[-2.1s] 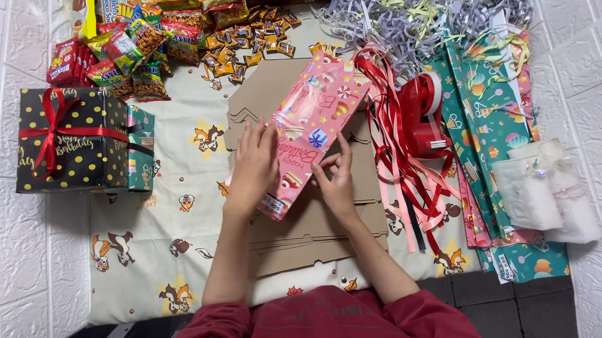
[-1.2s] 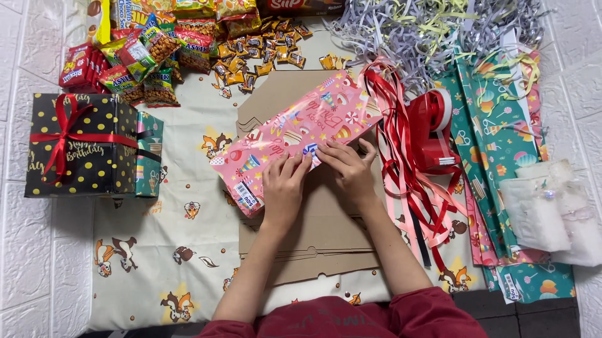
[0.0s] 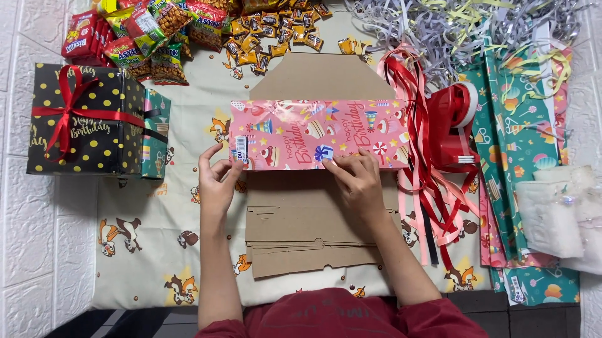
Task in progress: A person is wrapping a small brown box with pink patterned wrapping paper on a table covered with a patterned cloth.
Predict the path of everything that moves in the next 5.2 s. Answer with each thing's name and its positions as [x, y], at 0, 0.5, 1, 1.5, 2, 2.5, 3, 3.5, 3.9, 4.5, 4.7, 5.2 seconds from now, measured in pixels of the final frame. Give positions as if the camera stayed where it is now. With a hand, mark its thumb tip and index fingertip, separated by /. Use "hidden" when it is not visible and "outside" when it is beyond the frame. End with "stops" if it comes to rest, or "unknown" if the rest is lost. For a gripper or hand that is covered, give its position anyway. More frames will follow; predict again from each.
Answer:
left hand: [243, 163]/[220, 146] [243, 155]/[227, 147] [322, 165]/[321, 165] [323, 164]/[320, 168] [323, 166]/[320, 170] [326, 164]/[324, 169] [326, 154]/[328, 158] [216, 141]/[234, 141] [244, 145]/[239, 142] [238, 141]/[233, 135] [222, 148]/[216, 140] [319, 160]/[322, 149]
right hand: [334, 167]/[324, 162] [332, 166]/[326, 161] [343, 166]/[341, 159] [342, 170]/[341, 165] [397, 145]/[421, 127] [333, 174]/[336, 161] [344, 154]/[337, 154] [343, 157]/[329, 152] [342, 157]/[326, 153] [336, 159]/[327, 152] [334, 159]/[328, 152] [342, 160]/[335, 152]

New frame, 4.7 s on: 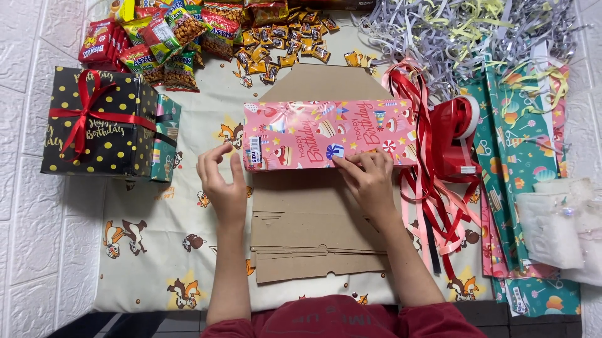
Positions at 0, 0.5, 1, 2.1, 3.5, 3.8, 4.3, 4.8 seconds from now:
pink patterned wrapping paper: [330, 134] [328, 136] [329, 136] [331, 137] [332, 144] [329, 138] [331, 136] [339, 162]
left hand: [234, 153]/[228, 146] [326, 168]/[330, 157] [326, 167]/[330, 162] [229, 148]/[218, 137] [268, 149]/[266, 145] [256, 131]/[252, 144] [261, 121]/[248, 125] [234, 191]/[262, 195]
right hand: [341, 168]/[335, 160] [349, 169]/[342, 161] [351, 169]/[344, 164] [334, 173]/[335, 153] [362, 132]/[333, 140] [356, 158]/[353, 138] [349, 131]/[361, 122] [378, 205]/[383, 193]

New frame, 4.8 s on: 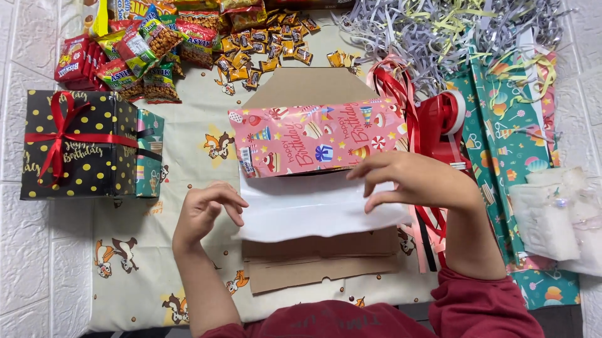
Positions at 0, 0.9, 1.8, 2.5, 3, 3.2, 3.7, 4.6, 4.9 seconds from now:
pink patterned wrapping paper: [322, 169] [315, 147] [312, 142] [312, 142] [310, 140] [309, 145] [315, 169] stops
small brown box: hidden [313, 141] [314, 132] [313, 128] [309, 125] [309, 126] [311, 166] stops
left hand: [214, 207]/[246, 207] [318, 212]/[319, 208] [280, 170]/[282, 134] [277, 169]/[282, 128] [273, 171]/[281, 129] [275, 170]/[278, 129] [308, 174]/[294, 141] [306, 162]/[309, 138] [306, 154]/[308, 139]
right hand: [363, 211]/[369, 198] [374, 32]/[381, 6] [356, 170]/[350, 120] [358, 59]/[359, 40] [327, 24]/[329, 7] [332, 43]/[337, 39] [341, 145]/[340, 145] [340, 160]/[333, 144] [341, 160]/[333, 145]

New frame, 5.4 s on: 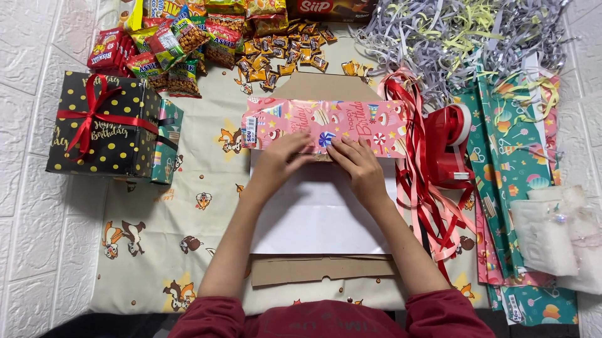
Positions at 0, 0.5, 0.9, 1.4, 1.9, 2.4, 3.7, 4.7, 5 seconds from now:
pink patterned wrapping paper: [325, 169] [324, 167] [325, 170] [324, 172] [324, 170] [324, 140] [320, 154] [347, 174] [347, 173]
left hand: [315, 159]/[314, 139] [259, 103]/[228, 82] [247, 102]/[234, 84] [314, 163]/[319, 152] [317, 165]/[318, 153] [328, 115]/[315, 123] [306, 142]/[311, 125] [290, 152]/[291, 141] [280, 97]/[295, 96]
right hand: [334, 161]/[327, 148] [333, 162]/[327, 149] [333, 161]/[328, 148] [333, 223]/[329, 194] [355, 243]/[350, 235] [353, 122]/[355, 120] [382, 101]/[380, 90] [319, 208]/[319, 182] [320, 206]/[318, 181]

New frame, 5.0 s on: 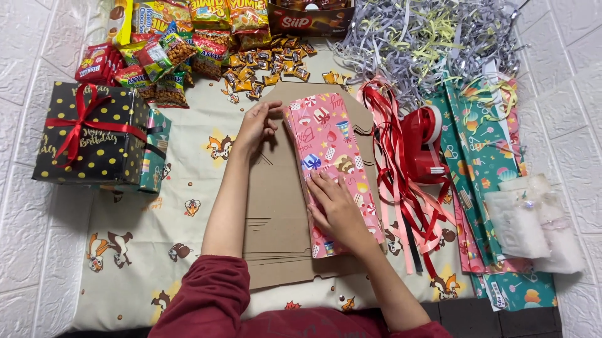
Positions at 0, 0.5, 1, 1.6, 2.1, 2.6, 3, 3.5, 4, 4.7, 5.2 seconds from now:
pink patterned wrapping paper: [332, 173] [331, 170] [333, 169] [316, 141] [318, 142] [318, 143] [326, 141] [326, 143] [325, 147] [323, 138] [323, 142]
left hand: [265, 104]/[279, 103] [280, 88]/[291, 101] [268, 90]/[274, 91] [300, 154]/[282, 134] [298, 159]/[280, 136] [297, 158]/[282, 136] [304, 153]/[291, 129] stops
right hand: [308, 204]/[304, 180] [308, 204]/[306, 180] [309, 203]/[306, 180] [309, 162]/[298, 145] [342, 158]/[348, 137] [334, 201]/[352, 152] [365, 157]/[368, 136] [324, 109]/[331, 85] [297, 115]/[295, 99] [321, 193]/[331, 148] [369, 173]/[362, 141]

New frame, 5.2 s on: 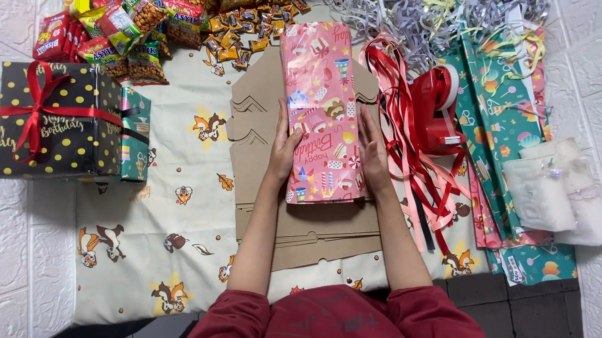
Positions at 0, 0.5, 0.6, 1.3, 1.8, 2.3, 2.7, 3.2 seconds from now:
pink patterned wrapping paper: [322, 114] [323, 113] [322, 112] [316, 117] [306, 113] [306, 112] [317, 105] [318, 104]
left hand: [302, 131]/[285, 100] [302, 129]/[285, 100] [302, 128]/[284, 100] [304, 144]/[308, 123] [304, 144]/[309, 137] [304, 142]/[310, 140] [220, 123]/[212, 112] [242, 135]/[220, 119]
right hand: [376, 147]/[367, 110] [348, 143]/[356, 112] [337, 150]/[336, 126] [302, 185]/[307, 149] [327, 146]/[323, 132] [326, 139]/[316, 137] [333, 131]/[325, 129] [333, 132]/[326, 128]

